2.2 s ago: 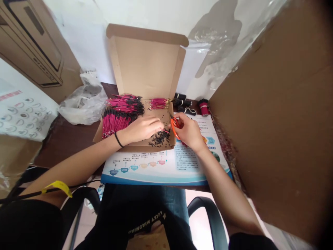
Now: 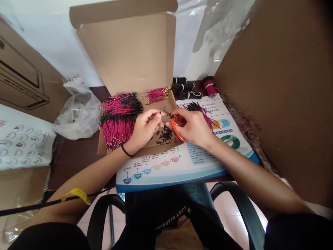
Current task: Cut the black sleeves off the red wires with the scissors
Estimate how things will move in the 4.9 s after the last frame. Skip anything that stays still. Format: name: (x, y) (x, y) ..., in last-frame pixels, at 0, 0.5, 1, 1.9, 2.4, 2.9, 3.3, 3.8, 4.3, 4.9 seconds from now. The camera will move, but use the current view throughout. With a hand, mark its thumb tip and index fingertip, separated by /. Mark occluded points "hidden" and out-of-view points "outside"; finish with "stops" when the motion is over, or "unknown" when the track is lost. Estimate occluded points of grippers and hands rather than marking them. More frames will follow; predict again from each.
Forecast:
single red wire: (159, 114) (160, 116) (161, 116) (161, 117) (161, 116) (160, 114) (161, 116) (160, 117) (159, 125) (159, 126)
right hand: (166, 124)/(172, 120) (165, 125)/(171, 123) (165, 124)/(173, 124) (165, 125)/(174, 125) (165, 125)/(173, 125) (169, 123)/(172, 122) (166, 125)/(170, 120) (166, 125)/(170, 123) (166, 122)/(174, 126) (164, 125)/(173, 127)

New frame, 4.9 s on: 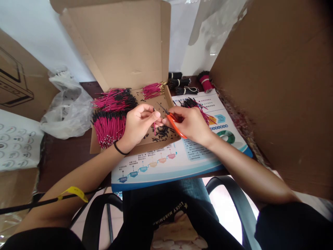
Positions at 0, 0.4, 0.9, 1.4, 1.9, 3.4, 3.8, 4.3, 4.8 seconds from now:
single red wire: (155, 122) (156, 121) (157, 112) (157, 111) (157, 113) (158, 114) (151, 116) (151, 115) (155, 114)
left hand: (161, 112)/(153, 113) (161, 113)/(153, 113) (162, 114)/(156, 113) (160, 112)/(158, 113) (156, 113)/(159, 113) (161, 113)/(159, 118) (158, 114)/(156, 112) (157, 112)/(157, 115) (161, 112)/(156, 119)

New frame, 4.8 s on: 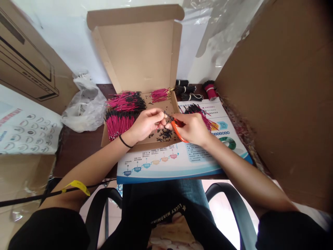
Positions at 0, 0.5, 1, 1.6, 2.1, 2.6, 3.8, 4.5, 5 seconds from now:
orange-handled scissors: (174, 124) (173, 125) (174, 127) (173, 124) (172, 125) (173, 125) (175, 125) (180, 118) (172, 118)
left hand: (167, 114)/(163, 120) (163, 114)/(162, 116) (161, 113)/(162, 118) (165, 114)/(161, 113) (160, 113)/(162, 118) (164, 114)/(161, 114) (163, 114)/(162, 115) (159, 110)/(161, 119) (165, 115)/(167, 119)
right hand: (165, 127)/(176, 129) (164, 124)/(176, 129) (164, 127)/(173, 129) (165, 123)/(173, 127) (164, 126)/(170, 126) (165, 123)/(172, 126) (166, 123)/(173, 126) (176, 116)/(176, 109) (177, 115)/(169, 107)

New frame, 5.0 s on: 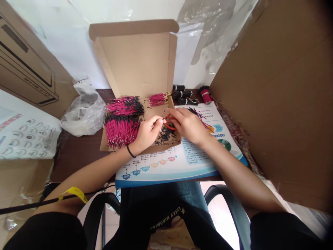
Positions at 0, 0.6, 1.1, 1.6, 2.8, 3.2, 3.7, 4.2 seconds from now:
orange-handled scissors: (169, 122) (171, 117) (171, 117) (171, 117) (177, 115) (177, 119) (178, 125) (177, 127)
left hand: (163, 119)/(165, 123) (163, 122)/(163, 125) (163, 122)/(163, 126) (164, 122)/(167, 126) (162, 121)/(158, 123) (160, 122)/(162, 124) (160, 125)/(160, 128) (160, 126)/(161, 129)
right hand: (175, 119)/(167, 111) (168, 121)/(164, 123) (169, 120)/(164, 123) (193, 102)/(185, 102) (182, 118)/(173, 108) (181, 118)/(170, 111) (179, 121)/(172, 119) (177, 124)/(173, 122)

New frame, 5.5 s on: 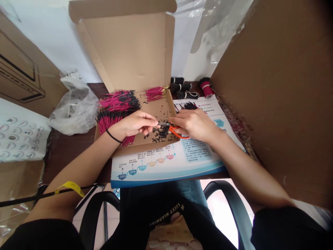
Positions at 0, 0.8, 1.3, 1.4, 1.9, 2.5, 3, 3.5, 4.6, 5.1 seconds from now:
orange-handled scissors: (173, 128) (173, 128) (172, 129) (172, 129) (174, 124) (167, 114) (169, 106) stops
single red wire: (158, 125) (158, 124) (158, 125) (158, 125) (159, 121) (159, 115) (163, 118) stops
left hand: (158, 124)/(159, 128) (158, 124)/(158, 127) (156, 125)/(159, 126) (157, 125)/(159, 127) (158, 121)/(160, 124) (160, 115)/(161, 118) (163, 117)/(162, 121) (164, 118)/(162, 122) (165, 118)/(163, 125) (163, 117)/(160, 116)
right hand: (173, 127)/(171, 124) (172, 125)/(171, 124) (174, 126)/(171, 124) (174, 126)/(171, 125) (175, 121)/(173, 120) (174, 112)/(164, 101) (165, 110)/(162, 115) (161, 115)/(161, 115) (164, 117)/(164, 117) (164, 118)/(166, 120)

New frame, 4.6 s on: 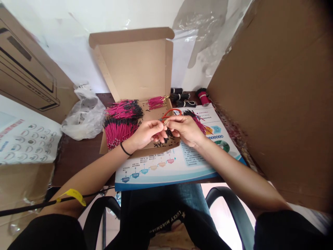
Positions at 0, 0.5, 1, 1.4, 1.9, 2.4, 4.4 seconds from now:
orange-handled scissors: (170, 115) (170, 115) (170, 115) (170, 115) (170, 115) (170, 115) (172, 122)
single red wire: (164, 125) (164, 124) (163, 128) (167, 128) (152, 110) (159, 121) (154, 100)
left hand: (166, 125)/(164, 131) (164, 124)/(161, 123) (164, 126)/(163, 137) (170, 138)/(164, 147) (148, 120)/(139, 128) (152, 127)/(140, 131) (151, 98)/(149, 100)
right hand: (165, 124)/(165, 124) (165, 125)/(167, 126) (165, 126)/(163, 130) (172, 117)/(170, 119) (174, 124)/(172, 126) (172, 122)/(166, 123) (174, 122)/(171, 115)

